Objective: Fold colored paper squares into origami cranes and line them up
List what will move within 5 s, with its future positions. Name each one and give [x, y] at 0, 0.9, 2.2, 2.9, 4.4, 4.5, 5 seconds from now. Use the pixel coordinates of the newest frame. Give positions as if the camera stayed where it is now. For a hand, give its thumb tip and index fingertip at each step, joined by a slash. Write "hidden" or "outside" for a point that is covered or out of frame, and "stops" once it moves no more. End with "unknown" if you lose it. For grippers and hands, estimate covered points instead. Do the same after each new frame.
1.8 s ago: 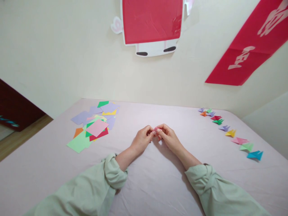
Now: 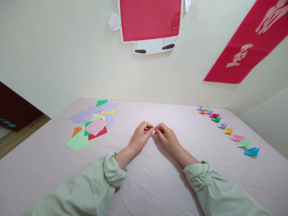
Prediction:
left hand: [153, 129]/[154, 130] [153, 129]/[152, 131] [153, 131]/[151, 133] [155, 131]/[153, 133] stops
right hand: [156, 130]/[155, 131] [156, 128]/[157, 130] [160, 125]/[159, 130] [156, 129]/[157, 133] [155, 132]/[156, 134] [155, 132]/[156, 135] [159, 129]/[159, 130]

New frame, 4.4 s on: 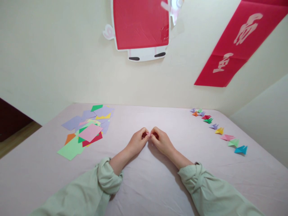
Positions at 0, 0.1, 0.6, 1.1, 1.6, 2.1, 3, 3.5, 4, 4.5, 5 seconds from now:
left hand: [150, 135]/[149, 137] [151, 136]/[150, 139] [150, 133]/[149, 138] [148, 132]/[147, 135] [149, 134]/[148, 138] [145, 132]/[145, 135] [146, 131]/[146, 131] [150, 133]/[150, 133] [146, 131]/[146, 125] [147, 131]/[148, 131] [150, 134]/[149, 131]
right hand: [151, 135]/[152, 138] [151, 135]/[152, 138] [155, 132]/[154, 134] [155, 129]/[155, 130] [151, 134]/[151, 136] [154, 129]/[155, 131] [153, 134]/[149, 130] stops

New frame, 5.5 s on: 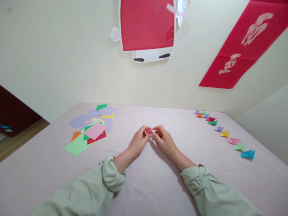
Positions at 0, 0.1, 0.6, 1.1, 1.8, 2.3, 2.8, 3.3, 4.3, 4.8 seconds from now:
pink origami paper: [149, 131] [148, 132] [152, 130] [153, 129] [153, 131] [153, 133] [154, 132] [155, 131] [153, 133] [152, 130]
left hand: [149, 135]/[151, 130] [148, 136]/[152, 129] [150, 133]/[149, 129] [148, 132]/[149, 124] [148, 134]/[151, 126] [149, 134]/[152, 128] [150, 135]/[153, 130] [150, 135]/[154, 132] [144, 134]/[150, 134] [144, 136]/[152, 132]
right hand: [153, 134]/[152, 131] [153, 135]/[152, 133] [156, 132]/[157, 133] [156, 131]/[158, 132] [155, 132]/[156, 134] [155, 132]/[156, 134] [155, 132]/[156, 134] [155, 131]/[157, 134] [157, 133]/[156, 127] [158, 130]/[158, 125]

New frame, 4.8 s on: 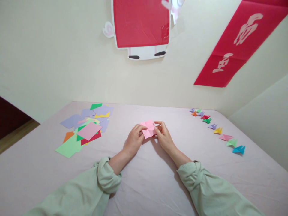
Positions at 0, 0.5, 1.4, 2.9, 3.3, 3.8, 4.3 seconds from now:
left hand: [141, 135]/[148, 130] [143, 135]/[147, 132] [145, 132]/[146, 132] [147, 131]/[148, 127] [146, 129]/[146, 129] [143, 128]/[145, 128] [146, 133]/[149, 128]
right hand: [155, 128]/[154, 123] [154, 131]/[151, 125] [153, 133]/[152, 134] [152, 134]/[149, 134] [154, 133]/[149, 131] [152, 135]/[146, 132] [154, 133]/[148, 130]

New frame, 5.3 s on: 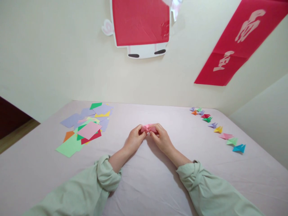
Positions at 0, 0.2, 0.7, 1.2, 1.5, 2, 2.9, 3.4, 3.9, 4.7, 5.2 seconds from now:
pink origami paper: [148, 128] [150, 128] [148, 126] [148, 131] [148, 131] [148, 131] [148, 133] [148, 134] [148, 134] [149, 132] [147, 131]
right hand: [152, 132]/[149, 130] [152, 131]/[152, 120] [153, 129]/[154, 129] [151, 132]/[150, 133] [150, 132]/[150, 134] [150, 132]/[149, 134] [151, 133]/[149, 134] [150, 133]/[149, 135] [150, 133]/[150, 135] [151, 131]/[151, 133] [149, 131]/[149, 131]

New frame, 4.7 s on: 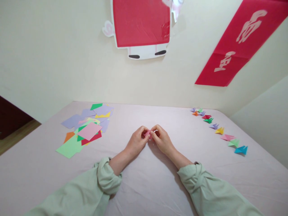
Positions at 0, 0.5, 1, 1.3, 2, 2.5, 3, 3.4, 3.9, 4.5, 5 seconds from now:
left hand: [151, 133]/[150, 135] [148, 131]/[147, 132] [149, 133]/[148, 135] [149, 132]/[147, 135] [147, 129]/[145, 133] [147, 130]/[146, 134] [149, 133]/[149, 135] stops
right hand: [151, 132]/[152, 134] [150, 132]/[149, 132] [150, 132]/[151, 134] [150, 133]/[151, 134] [150, 132]/[151, 135] [154, 126]/[155, 131] [152, 130]/[153, 132] [151, 132]/[151, 134] [153, 130]/[153, 134] [150, 133]/[150, 136] [153, 129]/[155, 133]

